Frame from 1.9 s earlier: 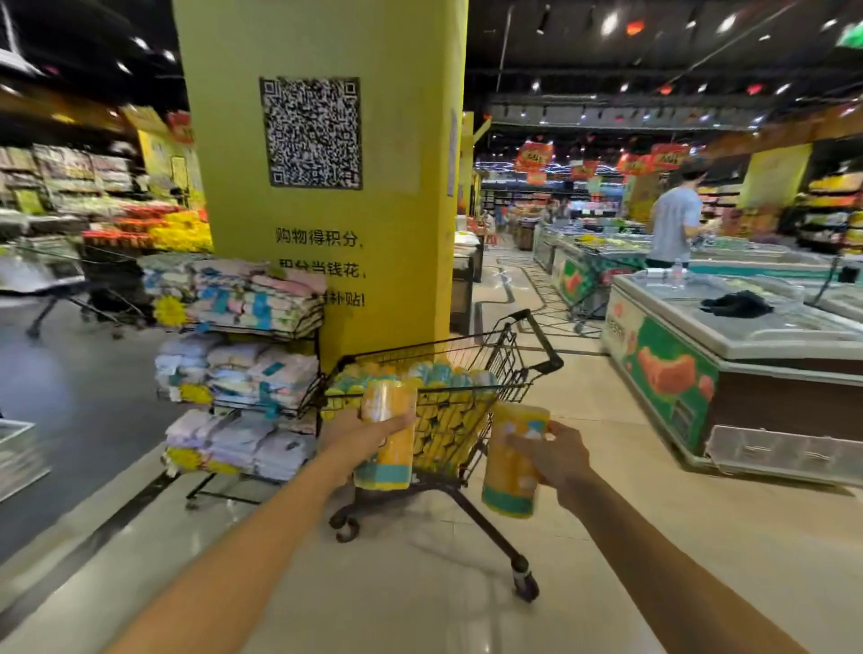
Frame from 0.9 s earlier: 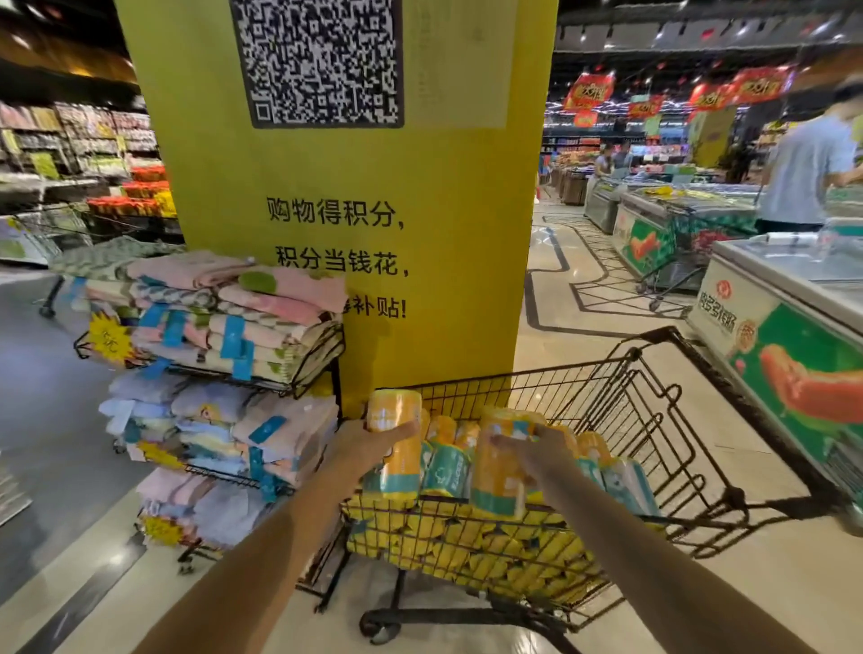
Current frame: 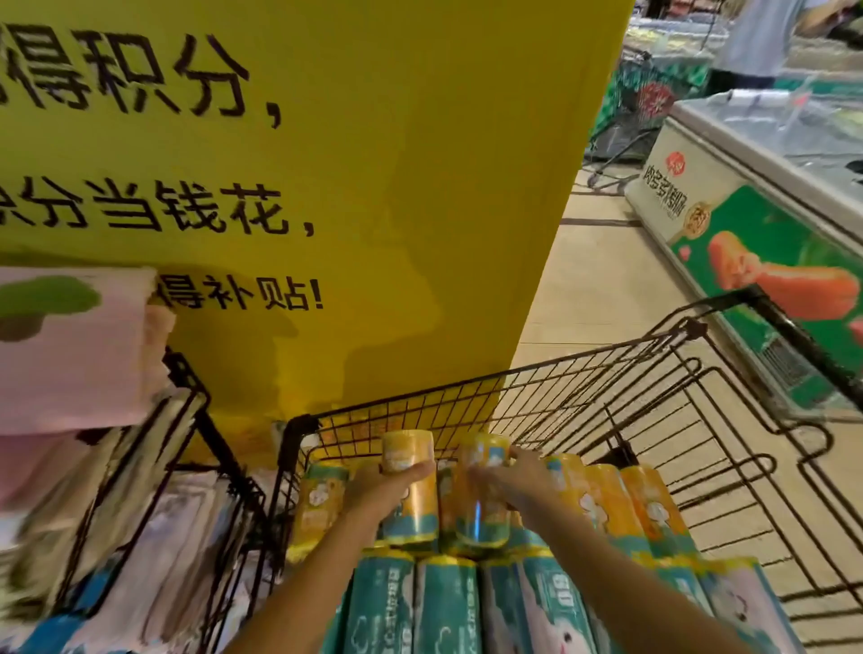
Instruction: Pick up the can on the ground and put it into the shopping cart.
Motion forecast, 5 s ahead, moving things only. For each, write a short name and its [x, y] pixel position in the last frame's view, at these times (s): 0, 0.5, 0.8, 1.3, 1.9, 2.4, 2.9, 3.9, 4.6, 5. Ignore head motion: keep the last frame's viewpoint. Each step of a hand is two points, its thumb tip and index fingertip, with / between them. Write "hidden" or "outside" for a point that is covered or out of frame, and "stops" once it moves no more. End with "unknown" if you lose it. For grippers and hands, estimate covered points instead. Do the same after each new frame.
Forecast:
orange can with teal band: [409, 487] [426, 491] [426, 494] [432, 496] [445, 535] [445, 535] hidden hidden hidden hidden
orange can with teal band: [481, 491] [476, 499] [476, 501] [480, 503] [498, 526] [498, 526] hidden hidden hidden hidden
left hand: [431, 460]/[409, 475] [448, 471]/[420, 489] [453, 478]/[406, 483] [446, 490]/[406, 498] [488, 488]/[479, 421] outside unknown
right hand: [470, 472]/[486, 467] [455, 475]/[482, 480] [451, 476]/[482, 485] [463, 479]/[495, 472] [526, 504]/[558, 455] outside unknown

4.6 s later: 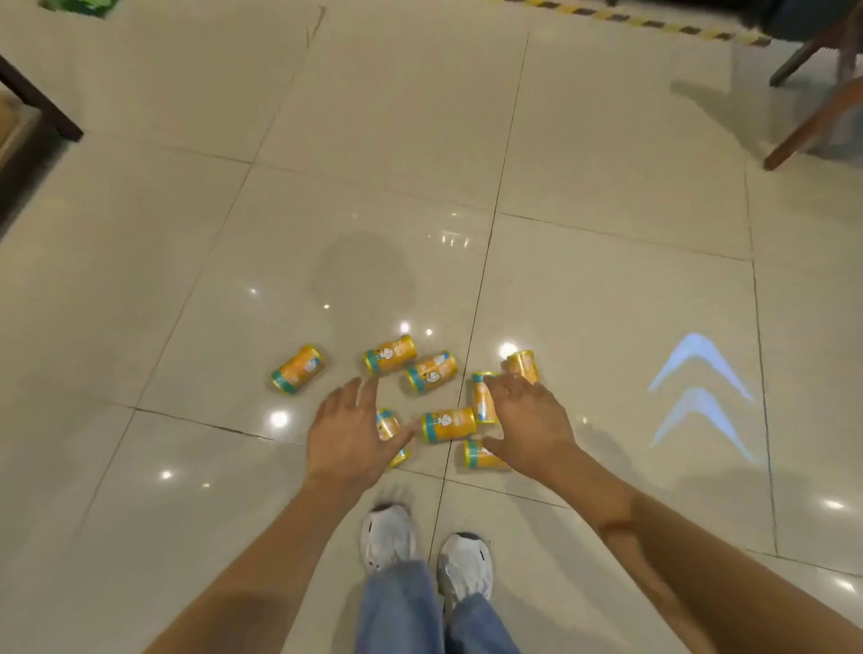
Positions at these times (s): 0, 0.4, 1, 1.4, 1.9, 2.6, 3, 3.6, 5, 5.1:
orange can with teal band: [391, 436] [391, 436] [391, 434] [388, 417] [358, 406] hidden hidden hidden hidden hidden
orange can with teal band: [449, 425] [449, 425] [444, 426] [445, 398] [457, 371] [8, 139] hidden hidden hidden hidden
left hand: [420, 409]/[371, 366] [401, 412]/[370, 385] [401, 430]/[374, 411] [400, 417]/[374, 391] [383, 400]/[335, 357] unknown
right hand: [476, 421]/[482, 364] [446, 424]/[448, 386] [442, 434]/[439, 408] [440, 409]/[449, 383] [437, 386]/[467, 350] outside unknown

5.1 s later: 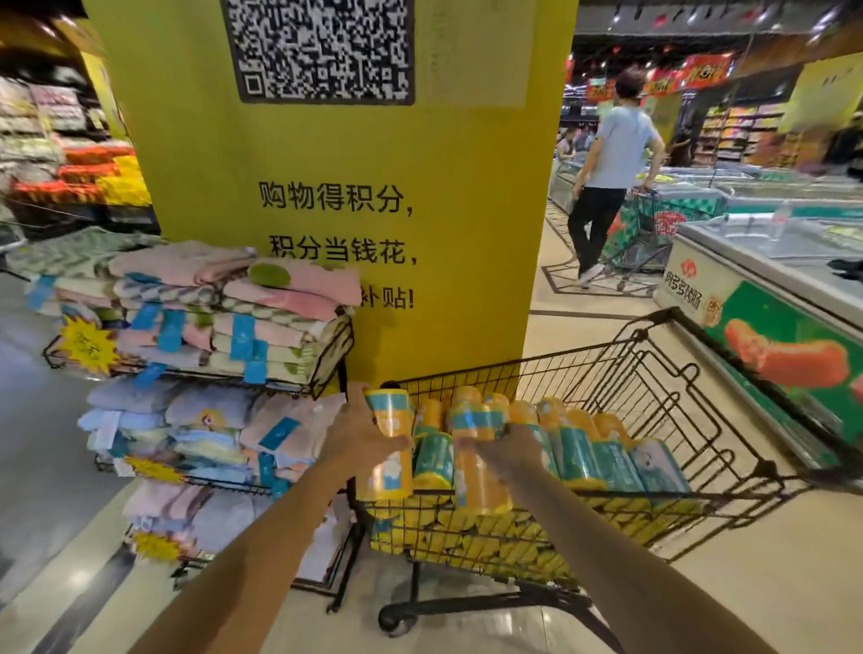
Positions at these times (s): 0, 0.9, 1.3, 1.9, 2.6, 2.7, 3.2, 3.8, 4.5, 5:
orange can with teal band: [386, 444] [390, 365] [397, 375] [400, 376] [401, 376] [400, 374] [398, 350] [398, 350] hidden hidden
orange can with teal band: [480, 457] [419, 365] [420, 371] [419, 364] [422, 371] [422, 370] [423, 355] [423, 355] hidden hidden
left hand: [414, 441]/[372, 390] [413, 393]/[395, 373] [419, 396]/[401, 380] [420, 398]/[402, 384] [418, 393]/[402, 381] [414, 390]/[404, 379] [435, 356]/[429, 340] [547, 415]/[571, 392] unknown
right hand: [452, 438]/[485, 443] [415, 380]/[441, 387] [425, 384]/[443, 392] [426, 383]/[447, 381] [432, 388]/[444, 387] [436, 387]/[446, 389] [460, 361]/[474, 347] [575, 417]/[613, 400] unknown

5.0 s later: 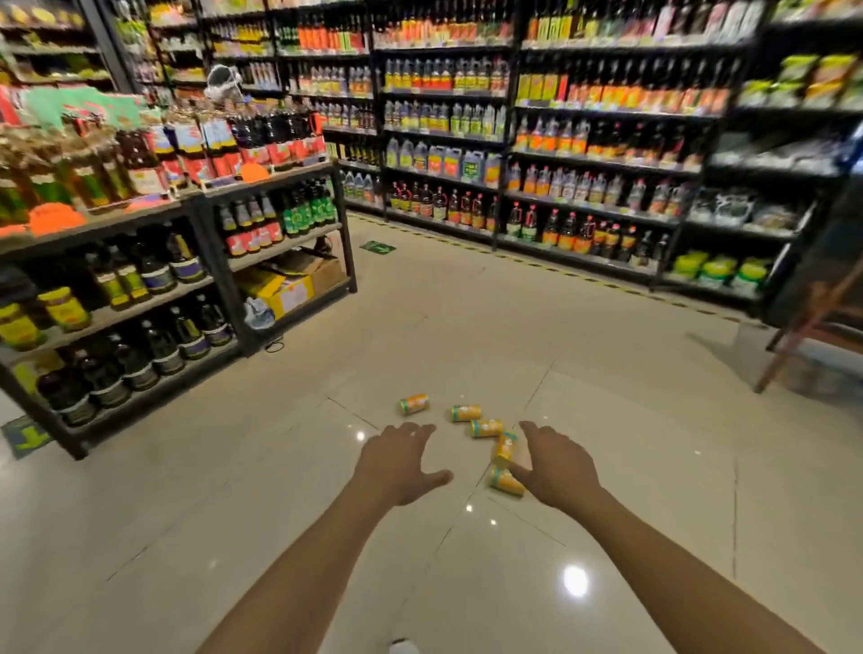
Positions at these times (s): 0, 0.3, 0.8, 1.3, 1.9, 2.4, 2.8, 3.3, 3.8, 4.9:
orange can with teal band: [487, 429] [487, 429] [487, 429] [487, 429] [492, 429] [487, 405] [497, 365] [547, 303] [609, 283] [454, 647]
orange can with teal band: [506, 448] [506, 448] [506, 448] [506, 448] [505, 446] [519, 423] [535, 389] [587, 332] [616, 317] outside
left hand: [455, 466]/[435, 415] [465, 381]/[454, 354] [492, 354]/[485, 340] [500, 395]/[499, 382] [488, 433]/[491, 417] [491, 409]/[485, 396] [505, 368]/[494, 356] [557, 305]/[552, 293] [609, 284]/[622, 273] outside
right hand: [504, 455]/[517, 415] [508, 388]/[523, 369] [522, 364]/[539, 363] [514, 406]/[531, 408] [499, 440]/[520, 442] [514, 414]/[534, 420] [531, 379]/[549, 388] [587, 318]/[614, 332] [620, 297]/[646, 316] outside

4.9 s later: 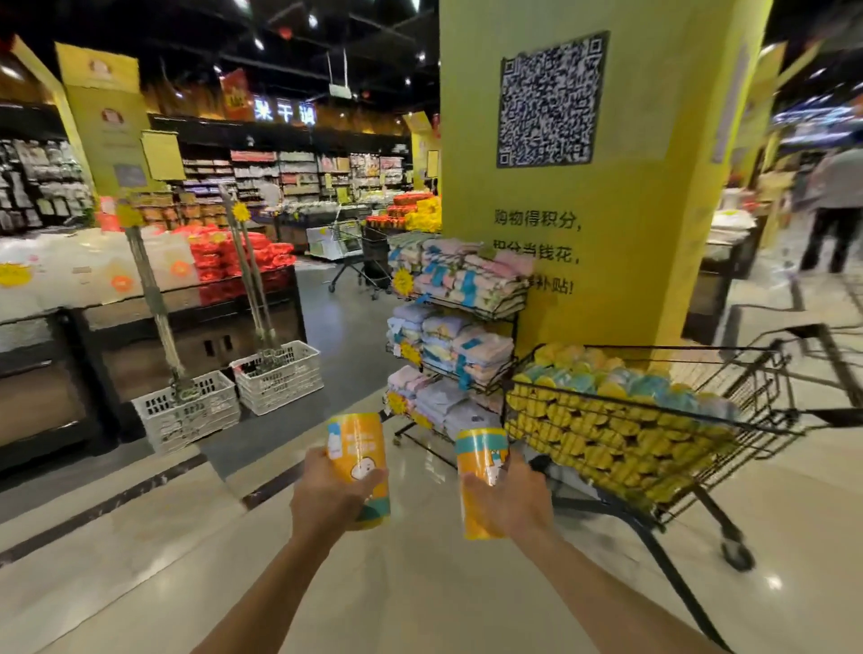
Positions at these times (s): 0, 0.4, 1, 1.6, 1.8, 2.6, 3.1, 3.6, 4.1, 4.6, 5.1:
orange can with teal band: [359, 469] [516, 395] [633, 333] [690, 345] [697, 362] [701, 374] [701, 366] [689, 340] [689, 340] hidden hidden
orange can with teal band: [484, 483] [602, 437] [702, 365] [733, 361] [732, 374] [733, 390] [731, 390] [719, 364] [719, 364] hidden hidden
left hand: [397, 457]/[350, 445] [538, 393]/[508, 382] [652, 339]/[628, 332] [705, 356]/[683, 354] [710, 370]/[686, 372] [715, 382]/[692, 386] [709, 374]/[689, 375] [724, 350]/[723, 336] [787, 380]/[839, 364] [800, 543]/outside outside
right hand: [471, 465]/[507, 450] [591, 416]/[619, 420] [696, 356]/[718, 361] [722, 355]/[743, 359] [719, 367]/[740, 374] [720, 381]/[742, 390] [724, 383]/[743, 393] [739, 354]/[771, 346] [782, 384]/[852, 371] [807, 552]/outside outside

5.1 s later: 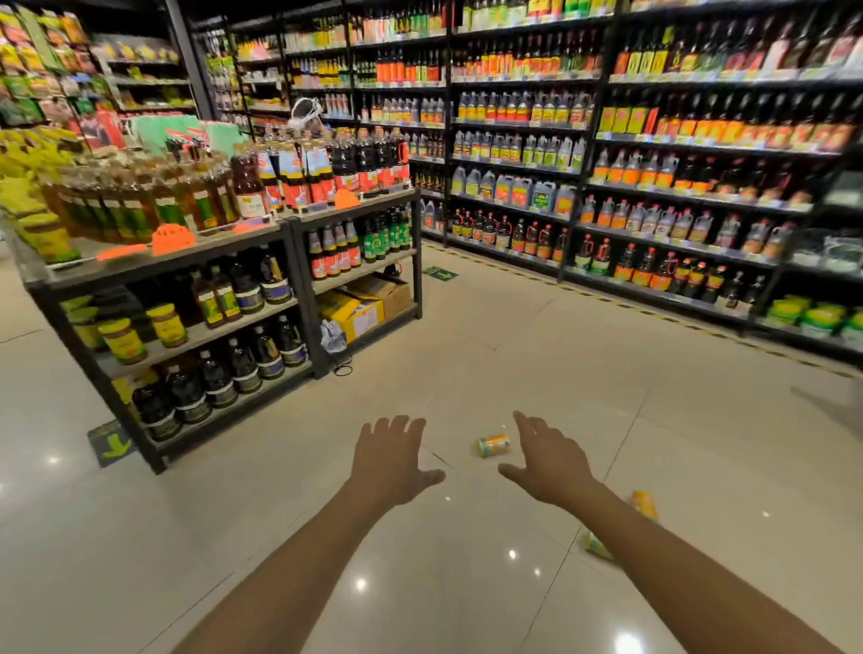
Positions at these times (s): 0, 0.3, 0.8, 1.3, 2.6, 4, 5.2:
orange can with teal band: [492, 445] [492, 445] [492, 445] [492, 445] [508, 421] [725, 215] outside
orange can with teal band: [549, 460] [549, 460] [549, 460] [549, 460] [550, 432] [772, 239] outside
left hand: [449, 465]/[425, 410] [473, 378]/[459, 345] [524, 340]/[514, 325] [522, 386]/[513, 371] [517, 422]/[505, 412] [741, 210]/[738, 202] outside
right hand: [494, 459]/[515, 404] [513, 392]/[535, 361] [549, 351]/[564, 335] [548, 403]/[558, 392] [549, 434]/[555, 428] [766, 218]/[800, 222] outside

